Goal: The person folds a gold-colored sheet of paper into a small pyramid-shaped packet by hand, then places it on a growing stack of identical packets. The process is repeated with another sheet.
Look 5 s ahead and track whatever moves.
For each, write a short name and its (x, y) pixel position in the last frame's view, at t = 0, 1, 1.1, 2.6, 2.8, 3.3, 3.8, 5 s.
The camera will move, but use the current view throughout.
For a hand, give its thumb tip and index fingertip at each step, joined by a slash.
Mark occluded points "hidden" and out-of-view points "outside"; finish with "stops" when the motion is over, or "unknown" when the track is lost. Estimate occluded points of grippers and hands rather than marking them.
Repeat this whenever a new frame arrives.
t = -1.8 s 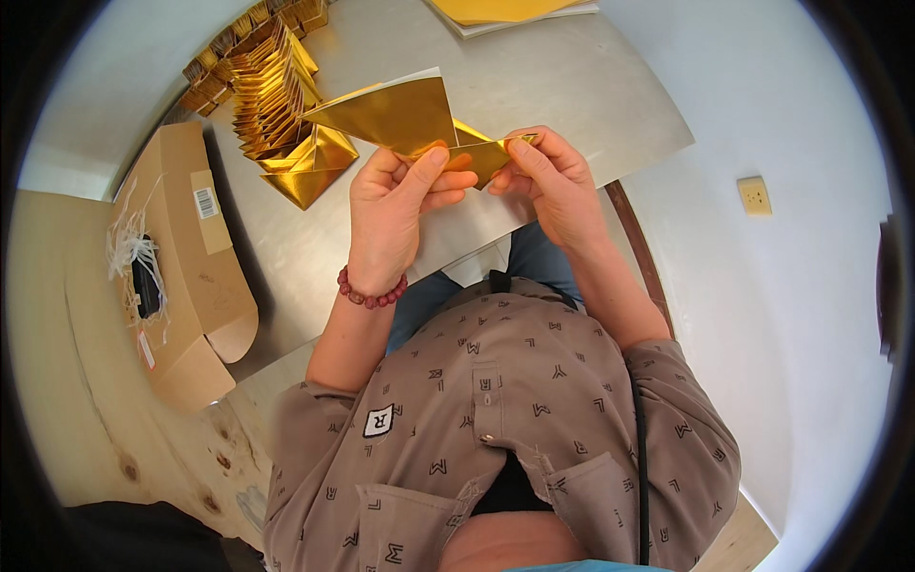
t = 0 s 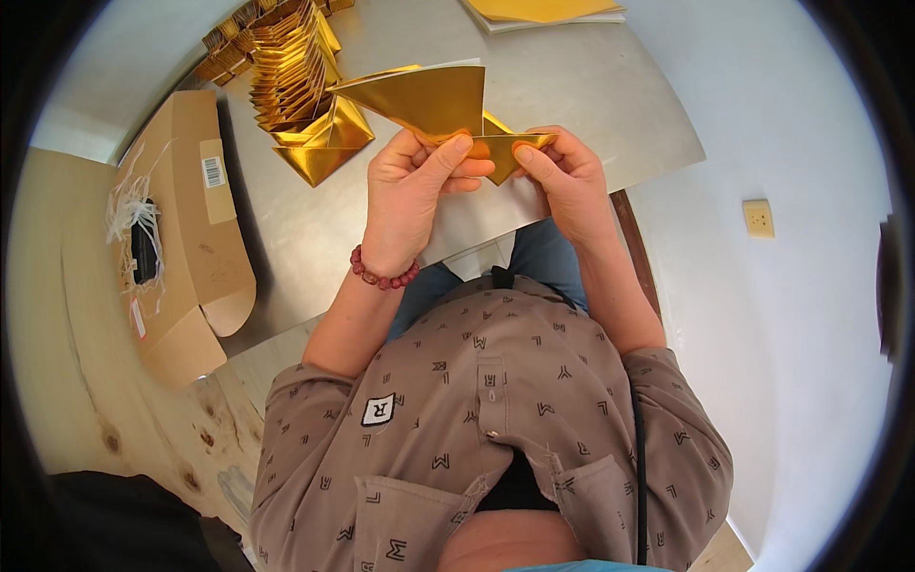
gold folded paper sheet: (457, 117) (462, 118) (461, 118) (477, 115) (480, 115) (479, 115) (479, 123) (478, 138)
left hand: (457, 138)/(459, 139) (461, 128)/(451, 150) (462, 128)/(457, 144) (510, 171)/(507, 161) (511, 175)/(511, 163) (513, 176)/(512, 165) (517, 184)/(517, 177) (433, 143)/(460, 140)
right hand: (522, 147)/(514, 142) (515, 157)/(514, 160) (516, 156)/(515, 161) (519, 161)/(515, 153) (525, 156)/(518, 157) (544, 141)/(527, 153) (561, 134)/(533, 149) (521, 176)/(530, 173)

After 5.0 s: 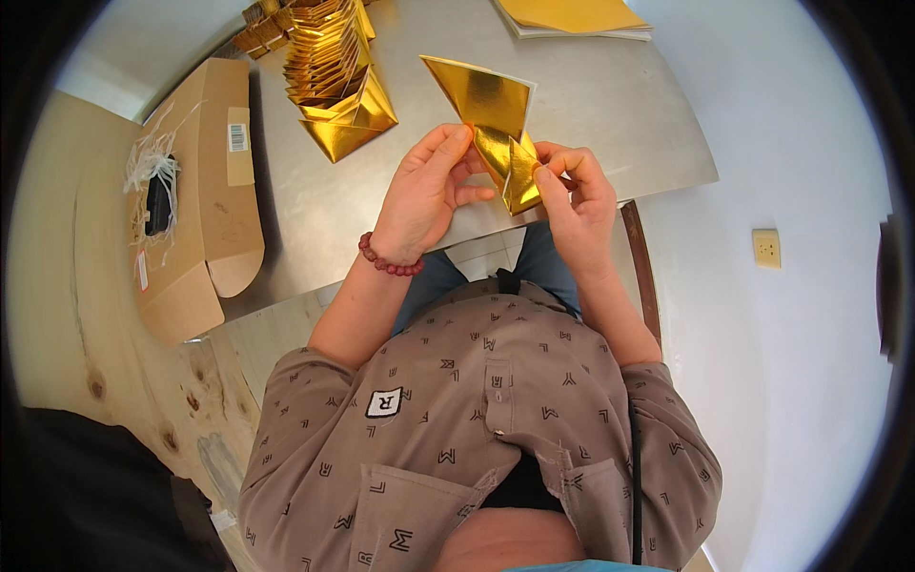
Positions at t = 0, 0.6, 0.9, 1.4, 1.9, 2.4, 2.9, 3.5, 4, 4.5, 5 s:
gold folded paper sheet: (497, 132) (496, 131) (499, 130) (500, 132) (507, 135) (524, 136) (519, 215) (511, 189) (510, 207) (514, 216) (506, 201)
left hand: (454, 132)/(480, 132) (452, 130)/(478, 130) (454, 131)/(477, 136) (460, 131)/(483, 138) (468, 139)/(491, 137) (511, 173)/(509, 139) (494, 210)/(509, 178) (476, 177)/(469, 165) (484, 179)/(469, 184) (489, 174)/(487, 179) (482, 162)/(463, 181)
right hand: (535, 172)/(544, 170) (541, 169)/(547, 168) (537, 172)/(539, 144) (539, 174)/(528, 131) (529, 176)/(534, 129) (524, 178)/(545, 124) (545, 191)/(532, 152) (538, 183)/(529, 161) (510, 190)/(511, 180) (514, 187)/(510, 184) (520, 184)/(521, 184)

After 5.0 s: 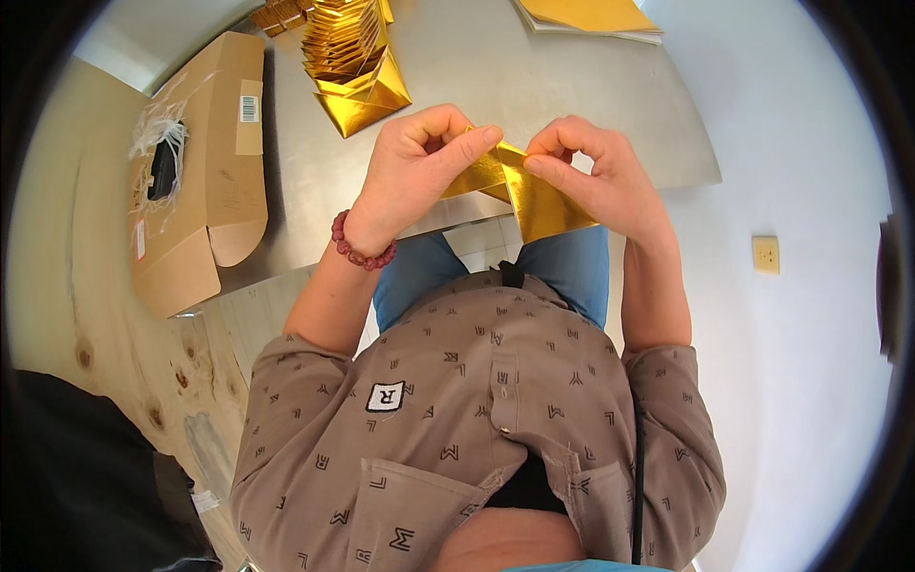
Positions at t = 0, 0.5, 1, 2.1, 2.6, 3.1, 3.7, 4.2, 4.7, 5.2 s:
gold folded paper sheet: (518, 180) (522, 191) (536, 188) (533, 194) (512, 167) (511, 155) (512, 155) (502, 149) (527, 147) (524, 143)
left hand: (496, 140)/(476, 158) (491, 142)/(466, 155) (496, 133)/(491, 127) (520, 176)/(525, 185) (497, 148)/(495, 163) (502, 150)/(509, 157) (503, 160)/(506, 158) (493, 159)/(500, 149) (495, 176)/(502, 152) (500, 193)/(505, 170)
right hand: (532, 165)/(533, 166) (529, 169)/(532, 174) (550, 171)/(556, 172) (531, 156)/(532, 174) (528, 185)/(530, 189) (525, 175)/(520, 174) (525, 178)/(526, 175) (533, 197)/(522, 171) (549, 186)/(540, 170) (550, 188)/(540, 171)

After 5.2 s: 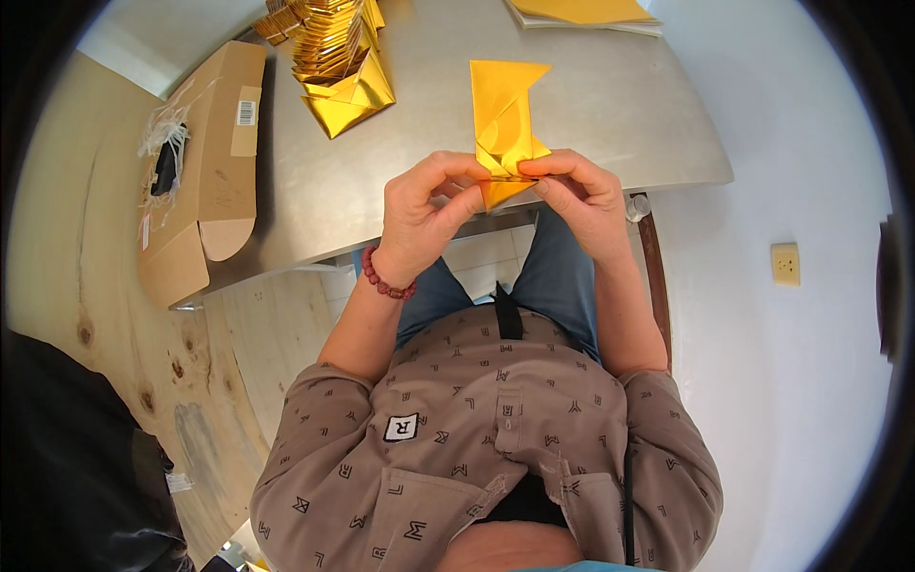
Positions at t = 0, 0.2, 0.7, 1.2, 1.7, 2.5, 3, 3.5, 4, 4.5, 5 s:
gold folded paper sheet: (505, 136) (506, 141) (499, 129) (491, 134) (492, 146) (485, 163) (487, 167) (491, 172) (495, 173) (500, 173) (503, 173)
right hand: (536, 184)/(523, 166) (537, 184)/(524, 167) (537, 172)/(528, 159) (538, 172)/(528, 158) (527, 180)/(520, 161) (526, 188)/(519, 172) (524, 191)/(517, 173) (530, 192)/(520, 176) (537, 186)/(525, 182) (549, 176)/(542, 186) (577, 163)/(557, 182)

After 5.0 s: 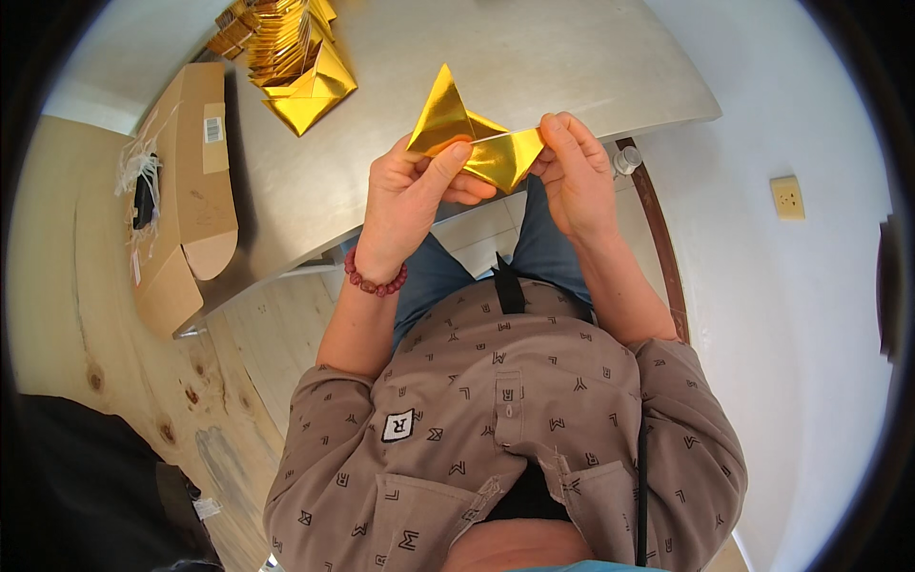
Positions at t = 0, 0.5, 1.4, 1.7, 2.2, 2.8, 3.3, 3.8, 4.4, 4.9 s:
gold folded paper sheet: (478, 137) (471, 131) (474, 140) (476, 138) (466, 130) (466, 132) (464, 123) (468, 121) (469, 128) (471, 135)
left hand: (460, 144)/(468, 135) (457, 136)/(465, 130) (460, 134)/(468, 136) (464, 136)/(470, 136) (453, 138)/(461, 132) (452, 142)/(457, 130) (501, 166)/(509, 166) (508, 174)/(515, 180) (509, 180)/(512, 180) (516, 190)/(522, 190)
right hand: (554, 115)/(536, 138) (514, 147)/(507, 148) (516, 156)/(503, 157) (505, 174)/(497, 165) (499, 173)/(495, 159) (504, 152)/(497, 144) (508, 146)/(498, 136) (508, 147)/(501, 141) (519, 138)/(516, 151) (532, 129)/(533, 154)

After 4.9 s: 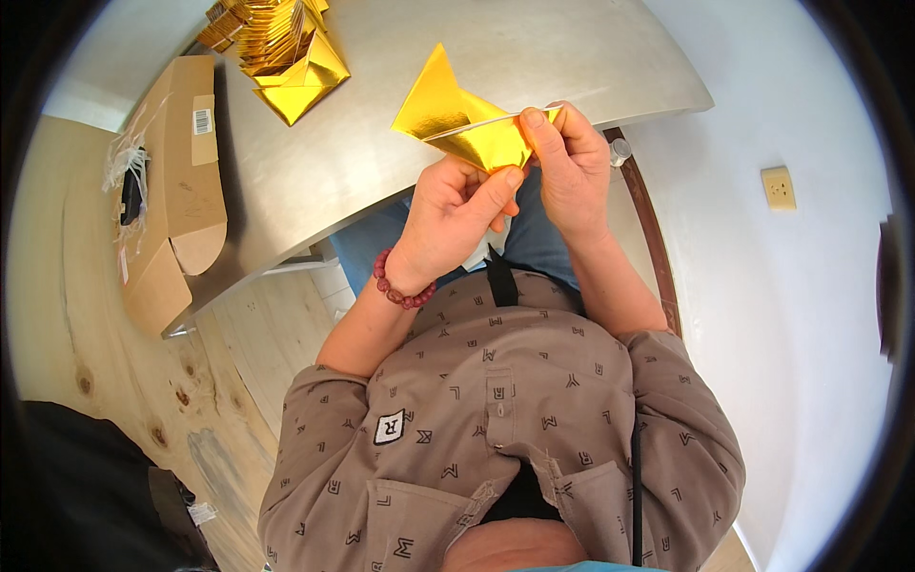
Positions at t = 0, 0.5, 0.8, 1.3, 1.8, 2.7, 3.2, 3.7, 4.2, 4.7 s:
gold folded paper sheet: (467, 120) (474, 125) (458, 122) (457, 121) (457, 121) (447, 128) (453, 129) (446, 129) stops
left hand: (513, 175)/(518, 176) (520, 176)/(523, 178) (505, 180)/(501, 190) (414, 125)/(434, 122) (395, 122)/(429, 117) (440, 141)/(433, 114) (490, 167)/(483, 136) (483, 159)/(484, 139) (492, 165)/(486, 142) (494, 167)/(491, 151)
right hand: (529, 114)/(530, 139) (549, 99)/(553, 138) (499, 142)/(510, 126) (478, 164)/(494, 155) (488, 146)/(505, 144) (490, 136)/(487, 104) (494, 136)/(500, 123) (501, 139)/(492, 127) (504, 138)/(517, 148) (498, 140)/(513, 147)

